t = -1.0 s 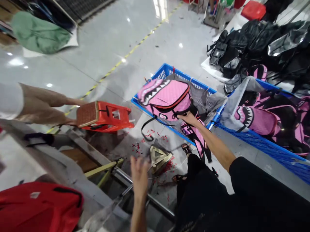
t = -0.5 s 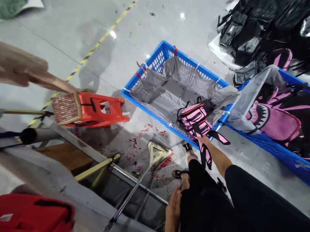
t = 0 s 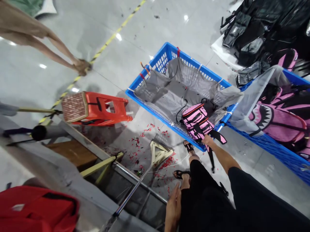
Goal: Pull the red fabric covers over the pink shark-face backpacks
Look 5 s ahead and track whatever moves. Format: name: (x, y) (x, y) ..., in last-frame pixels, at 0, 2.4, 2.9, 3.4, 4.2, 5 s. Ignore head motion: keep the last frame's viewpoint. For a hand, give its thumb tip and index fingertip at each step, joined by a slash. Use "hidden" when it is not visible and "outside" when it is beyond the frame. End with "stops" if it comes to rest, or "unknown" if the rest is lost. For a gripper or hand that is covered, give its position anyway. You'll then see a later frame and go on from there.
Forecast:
left hand: (181, 191)/(181, 184) outside outside outside outside outside

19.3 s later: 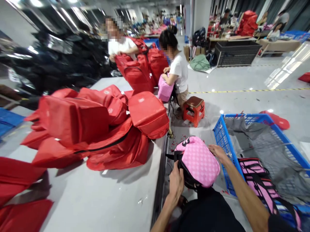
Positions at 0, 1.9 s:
left hand: (179, 167)/(179, 160) (200, 182)/(184, 162)
right hand: (209, 138)/(206, 141) (213, 159)/(209, 155)

